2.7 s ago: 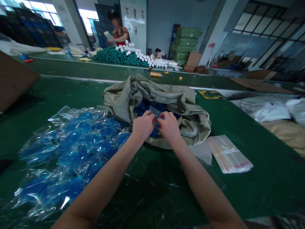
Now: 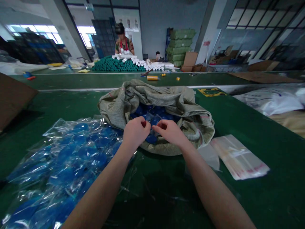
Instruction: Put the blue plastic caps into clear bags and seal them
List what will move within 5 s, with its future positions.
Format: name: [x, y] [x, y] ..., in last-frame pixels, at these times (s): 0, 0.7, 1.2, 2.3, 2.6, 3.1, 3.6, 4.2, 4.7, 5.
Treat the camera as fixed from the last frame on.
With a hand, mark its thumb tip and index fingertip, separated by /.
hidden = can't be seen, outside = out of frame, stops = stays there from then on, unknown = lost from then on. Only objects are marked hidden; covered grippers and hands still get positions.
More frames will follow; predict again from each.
blue plastic cap: hidden [162, 133] [159, 123] [157, 126] [155, 124] [155, 125] [156, 124] [157, 131] [161, 133] [164, 134]
right hand: [153, 127]/[157, 131] [161, 137]/[163, 132] [157, 126]/[164, 120] [156, 130]/[156, 121] [155, 128]/[156, 120] [153, 128]/[153, 121] [155, 128]/[153, 119] [161, 121]/[157, 120] [160, 123]/[161, 117] [162, 126]/[163, 131]

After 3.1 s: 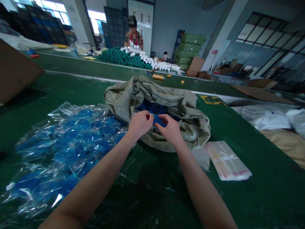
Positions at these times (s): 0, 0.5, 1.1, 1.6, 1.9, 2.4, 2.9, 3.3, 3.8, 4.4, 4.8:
clear plastic bag: [155, 122] [156, 122] [160, 125] [160, 124] [160, 125] [161, 124] [160, 125] [159, 132] [156, 132] [163, 126] [162, 136]
blue plastic cap: [158, 121] [160, 121] [160, 127] [163, 129] [165, 130] [166, 131] [163, 132] [158, 136] [151, 138] [164, 131] [160, 143]
left hand: [151, 115]/[150, 121] [154, 116]/[151, 121] [155, 118]/[153, 124] [156, 116]/[153, 125] [155, 115]/[153, 125] [153, 118]/[152, 126] [152, 115]/[151, 122] [156, 124]/[150, 125] [157, 124]/[155, 126] [159, 118]/[156, 120] [160, 123]/[157, 127]
right hand: [156, 124]/[157, 117] [158, 124]/[157, 115] [165, 118]/[161, 117] [164, 120]/[165, 115] [164, 123]/[165, 128] [165, 116]/[167, 122] [163, 117]/[166, 123] [160, 121]/[163, 127] [166, 133]/[166, 134] [173, 122]/[172, 125] [173, 128]/[171, 131]

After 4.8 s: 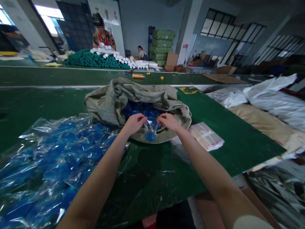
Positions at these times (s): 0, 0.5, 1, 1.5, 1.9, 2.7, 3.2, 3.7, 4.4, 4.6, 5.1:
left hand: [147, 118]/[146, 123] [145, 119]/[143, 124] [146, 122]/[144, 127] [145, 119]/[143, 126] [158, 124]/[158, 125] [159, 121]/[158, 124] [159, 124]/[158, 125] [158, 125]/[156, 126] [156, 124]/[157, 124] [156, 123]/[156, 123] [158, 125]/[156, 126]
right hand: [159, 120]/[158, 123] [155, 122]/[155, 124] [159, 122]/[158, 126] [160, 123]/[159, 126] [159, 123]/[158, 125] [160, 126]/[159, 126] stops

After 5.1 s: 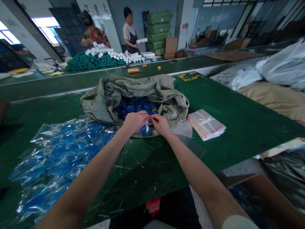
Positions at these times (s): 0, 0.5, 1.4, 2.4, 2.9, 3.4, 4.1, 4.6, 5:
clear plastic bag: [145, 127] [146, 127] [146, 127] [145, 122] [148, 121] [147, 121] stops
left hand: [148, 118]/[148, 118] [147, 117]/[147, 117] [147, 115]/[148, 116] [141, 121]/[141, 120] [143, 127]/[143, 128] [141, 127]/[140, 128] [140, 122]/[141, 123] [138, 123]/[139, 124] [139, 120]/[139, 120]
right hand: [150, 119]/[148, 120] [151, 119]/[148, 120] [151, 119]/[149, 120] [153, 114]/[153, 115] [155, 113]/[155, 114] [157, 113]/[156, 114] [151, 123]/[151, 124] [152, 121]/[152, 124] [152, 119]/[152, 120]

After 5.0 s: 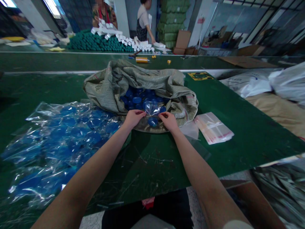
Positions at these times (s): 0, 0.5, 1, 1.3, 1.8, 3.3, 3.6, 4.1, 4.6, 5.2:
clear plastic bag: [152, 114] [152, 114] [152, 118] [152, 120] stops
left hand: [147, 113]/[146, 114] [146, 114]/[145, 113] [145, 112]/[145, 110] [145, 114]/[145, 113] [146, 113]/[146, 112] [149, 114]/[147, 113] [149, 114]/[145, 112] [150, 122]/[146, 119] stops
right hand: [160, 115]/[159, 116] [160, 114]/[160, 115] [161, 112]/[160, 112] [160, 114]/[160, 114] [161, 113]/[160, 113] [163, 115]/[163, 112] [162, 117]/[162, 112] [161, 120]/[162, 112] [161, 121]/[162, 113] [161, 123]/[162, 114]

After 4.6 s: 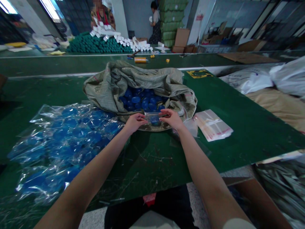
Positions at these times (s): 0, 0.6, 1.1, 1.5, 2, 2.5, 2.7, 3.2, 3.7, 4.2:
clear plastic bag: [153, 119] [153, 119] [153, 119] [153, 118] [151, 115] [150, 114] [150, 114] [134, 121] [68, 116] hidden
blue plastic cap: [155, 120] [155, 121] [154, 120] [154, 119] [151, 117] [150, 116] [150, 117] [134, 124] [66, 117] hidden
left hand: [149, 123]/[145, 119] [149, 123]/[146, 119] [149, 122]/[145, 120] [150, 120]/[147, 121] [146, 115]/[141, 116] unknown
right hand: [160, 120]/[160, 112] [160, 121]/[160, 112] [160, 120]/[159, 112] [160, 121]/[161, 113] [158, 120]/[157, 117] [155, 119]/[156, 118] [155, 119]/[157, 118] [152, 120]/[154, 120] [172, 100]/[172, 101] [177, 143]/[176, 139]

